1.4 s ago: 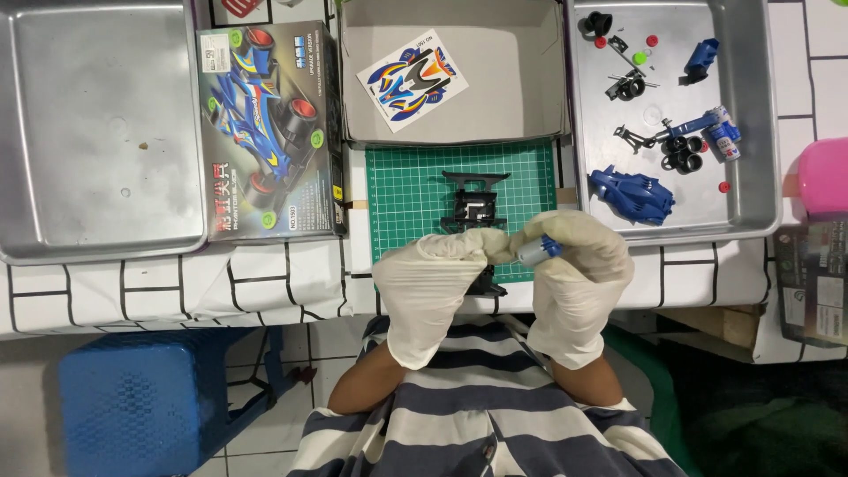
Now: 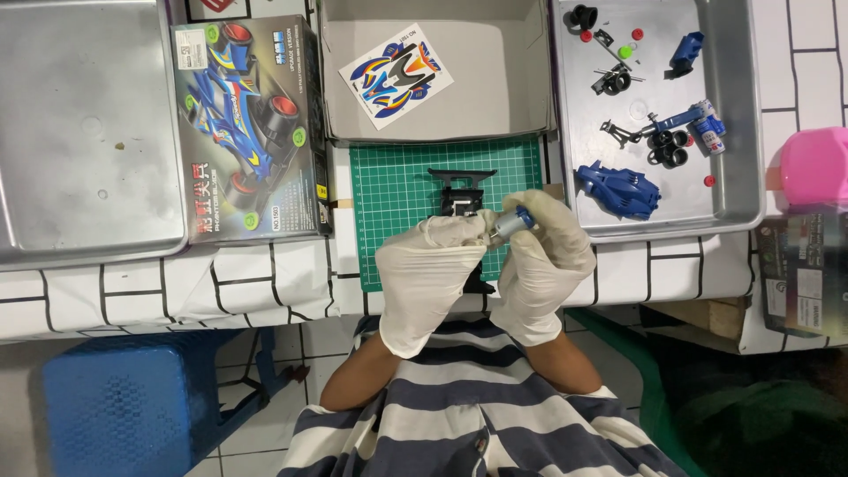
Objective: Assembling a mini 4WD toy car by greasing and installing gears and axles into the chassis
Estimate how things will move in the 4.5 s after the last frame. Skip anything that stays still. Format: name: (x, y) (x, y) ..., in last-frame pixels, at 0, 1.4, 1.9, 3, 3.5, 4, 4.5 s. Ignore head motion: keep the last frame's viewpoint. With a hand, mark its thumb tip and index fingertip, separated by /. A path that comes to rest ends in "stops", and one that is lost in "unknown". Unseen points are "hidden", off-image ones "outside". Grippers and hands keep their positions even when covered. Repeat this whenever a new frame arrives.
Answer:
small silver motor with blue cap: (510, 224) (561, 300) (504, 246) (515, 252) (513, 263) (515, 247) (513, 245)
left hand: (491, 239)/(495, 219) (482, 239)/(483, 212) (473, 250)/(477, 224) (487, 249)/(500, 235) (492, 257)/(505, 250) (498, 257)/(512, 253) (492, 250)/(505, 243)
right hand: (512, 229)/(529, 199) (560, 302)/(570, 276) (509, 247)/(525, 229) (531, 259)/(541, 229) (527, 268)/(527, 239) (530, 254)/(528, 228) (529, 247)/(526, 225)

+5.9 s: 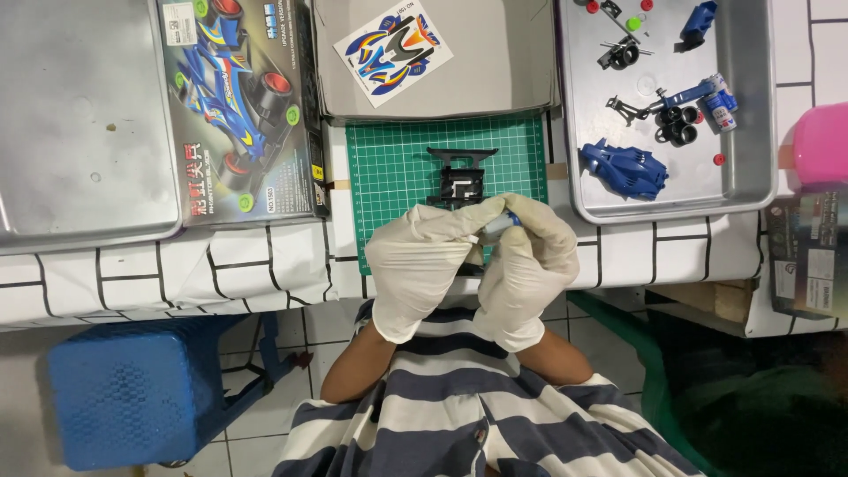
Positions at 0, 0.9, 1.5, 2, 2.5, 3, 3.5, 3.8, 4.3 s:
small silver motor with blue cap: (498, 228) (490, 231) (485, 246) (468, 227) (467, 230) (470, 251) (466, 243) (460, 192) (463, 207)
left hand: (471, 234)/(483, 218) (467, 236)/(478, 216) (465, 243)/(474, 227) (461, 236)/(462, 227) (463, 232)/(464, 243) (459, 236)/(457, 254) (451, 223)/(457, 231) (453, 203)/(452, 156) (445, 209)/(450, 176)
right hand: (513, 224)/(518, 204) (485, 223)/(498, 203) (474, 228)/(484, 221) (462, 209)/(473, 196) (448, 218)/(461, 195) (454, 236)/(453, 218) (449, 227)/(455, 212) (454, 183)/(464, 166) (462, 216)/(448, 196)

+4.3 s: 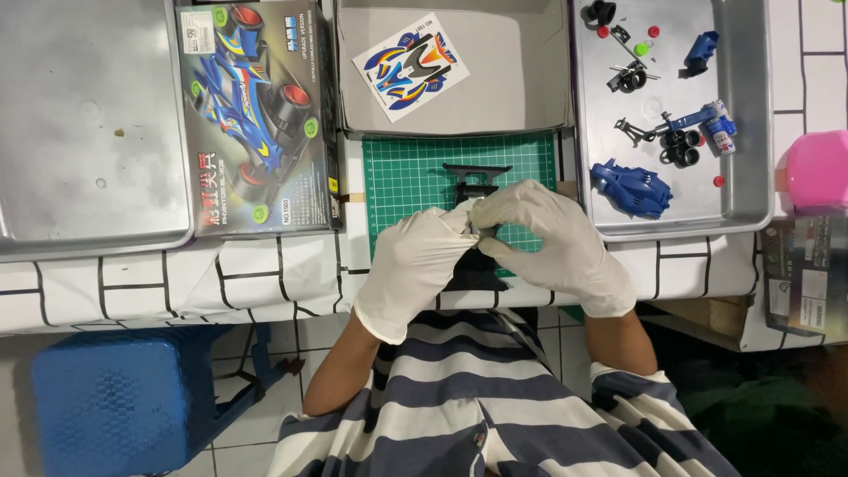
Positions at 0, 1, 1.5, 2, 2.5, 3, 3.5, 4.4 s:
small silver motor with blue cap: (482, 225) hidden hidden (479, 203) stops
blue car body shell: (631, 189) (631, 189) (631, 189) (631, 189) (631, 189) (631, 189) (631, 189) (676, 157)
left hand: (464, 226)/(470, 194) (469, 244)/(446, 183) (452, 246)/(435, 185) (450, 255)/(445, 189) (437, 266)/(462, 203) (441, 245)/(471, 236) (433, 246)/(467, 220) (426, 241)/(466, 222)
right hand: (484, 235)/(474, 217) (479, 211)/(475, 203) (477, 221)/(478, 205) (498, 211)/(492, 196) (525, 204)/(523, 176) (690, 129)/(673, 115) (689, 116)/(683, 105) (691, 185)/(694, 127)

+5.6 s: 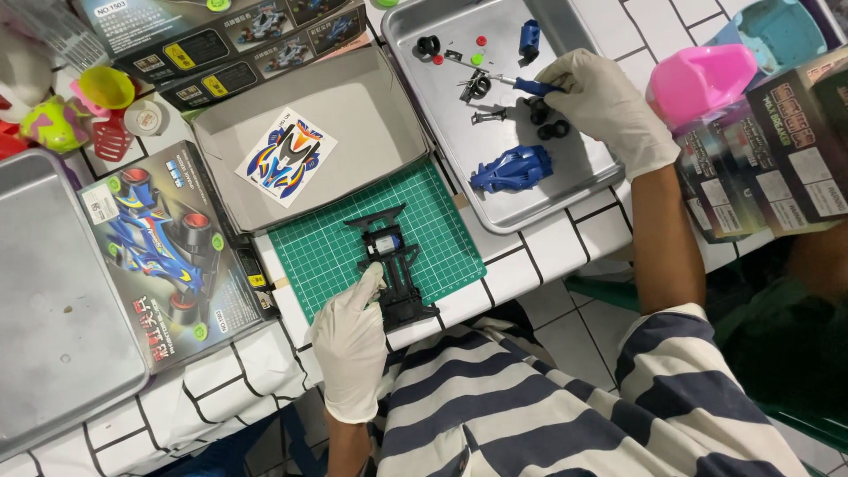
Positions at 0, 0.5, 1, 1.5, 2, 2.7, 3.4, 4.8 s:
blue-handled screwdriver: (533, 87) (540, 88) hidden hidden hidden hidden (525, 117) (525, 117)
thin metal shaft: (477, 81) (477, 81) hidden hidden hidden (444, 72) hidden hidden
black plastic gear cover: (472, 87) (472, 87) (480, 87) (478, 83) (474, 78) (452, 98) (452, 98) hidden
left hand: (347, 305)/(374, 269) (349, 300)/(375, 268) (353, 298)/(375, 267) (353, 301)/(378, 265) (352, 303)/(376, 267) (350, 306)/(377, 268) (412, 289)/(393, 256) (405, 308)/(390, 299)
right hand: (550, 92)/(536, 85) (558, 91)/(549, 83) (495, 88)/(481, 81) (491, 81)/(485, 97) (494, 74)/(505, 89) (470, 86)/(452, 81) (402, 277)/(396, 260) (405, 295)/(397, 281)

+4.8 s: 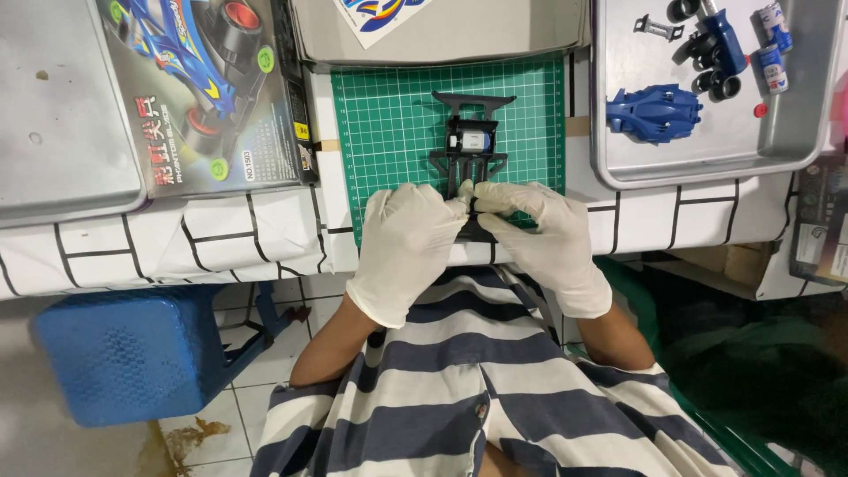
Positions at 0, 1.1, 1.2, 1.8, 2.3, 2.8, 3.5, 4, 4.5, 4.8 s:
left hand: (461, 221)/(445, 204) (489, 220)/(448, 208) (484, 214)/(444, 210) (453, 211)/(453, 207) (463, 227)/(457, 210) (451, 208)/(469, 178) (448, 217)/(469, 165) (445, 218)/(473, 165) (433, 214)/(465, 166) (393, 201)/(427, 151)
right hand: (476, 207)/(478, 189) (495, 204)/(493, 186) (499, 202)/(493, 188) (498, 196)/(491, 187) (498, 215)/(486, 199) (502, 207)/(492, 191) (474, 238)/(490, 195) (487, 236)/(489, 198) (536, 226)/(530, 189) (797, 70)/(775, 53)

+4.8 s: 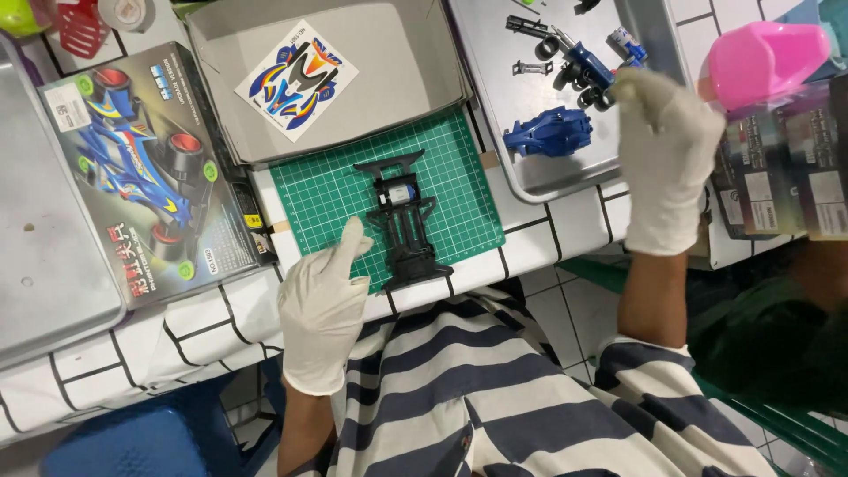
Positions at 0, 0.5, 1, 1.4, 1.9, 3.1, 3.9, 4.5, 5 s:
blue and white AA battery: (633, 64) (648, 67) (576, 118) (424, 222) (415, 226) stops
blue and white AA battery: (627, 45) (627, 45) (627, 45) (627, 45) (627, 45) (627, 45) (626, 44) (596, 50) (426, 257)
left hand: (342, 266)/(358, 219) (425, 268)/(381, 217) (434, 272)/(381, 201) (449, 278)/(372, 202) (407, 264)/(376, 202) (419, 277)/(377, 207) (377, 271)/(367, 200) (401, 279)/(369, 218) (398, 278)/(383, 236)
right hand: (635, 88)/(614, 79) (661, 77)/(680, 82) (557, 107)/(555, 96) (418, 210)/(410, 187) (407, 216)/(417, 204) (415, 231)/(413, 213) (652, 55)/(624, 66) (587, 56)/(573, 32) (419, 261)/(396, 242)

